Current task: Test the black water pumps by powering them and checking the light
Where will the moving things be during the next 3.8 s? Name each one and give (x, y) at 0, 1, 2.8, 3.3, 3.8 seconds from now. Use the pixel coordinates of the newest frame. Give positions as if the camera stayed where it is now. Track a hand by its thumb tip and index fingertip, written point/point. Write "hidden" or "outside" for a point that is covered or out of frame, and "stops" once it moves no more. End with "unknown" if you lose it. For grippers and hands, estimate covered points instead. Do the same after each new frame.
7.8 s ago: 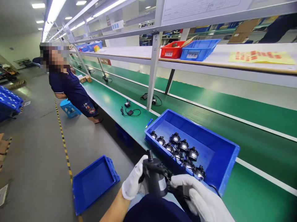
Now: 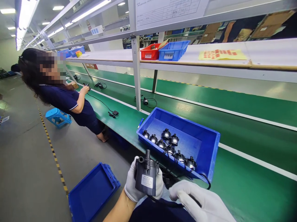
black water pump with cord and adapter: hidden (162, 177) (157, 182) (257, 119) (294, 96)

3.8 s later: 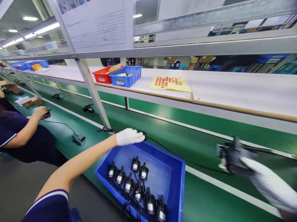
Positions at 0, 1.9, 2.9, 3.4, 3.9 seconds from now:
black water pump with cord and adapter: (231, 157) outside stops
black water pump with cord and adapter: (144, 172) (98, 219) outside outside outside
left hand: (138, 138)/(144, 138) (70, 219)/outside outside outside outside
right hand: (228, 145)/(211, 146) outside unknown

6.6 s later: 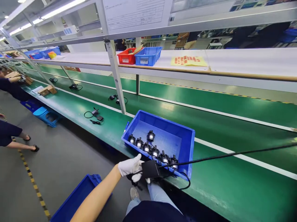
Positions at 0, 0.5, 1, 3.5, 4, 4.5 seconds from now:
black water pump with cord and adapter: hidden (225, 98) (188, 105) (108, 132) stops
black water pump with cord and adapter: (151, 136) (151, 136) (151, 136) (130, 171) (128, 170) (139, 179)
left hand: (145, 154)/(152, 178) (179, 88)/(176, 91) (167, 101)/(164, 102) (113, 173)/(127, 180) (106, 170)/(127, 171) outside/(125, 169)

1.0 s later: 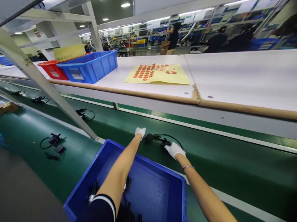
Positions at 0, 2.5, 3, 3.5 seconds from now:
black water pump with cord and adapter: (127, 184) outside outside outside

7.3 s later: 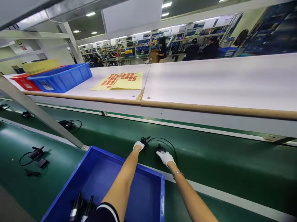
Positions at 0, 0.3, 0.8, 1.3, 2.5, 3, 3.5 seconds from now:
black water pump with cord and adapter: outside outside outside (86, 220) hidden hidden hidden
left hand: (149, 136)/(146, 134) (128, 133)/(128, 134) outside outside unknown
right hand: (160, 150)/(163, 152) (144, 159)/(146, 156) outside/(95, 214) outside unknown

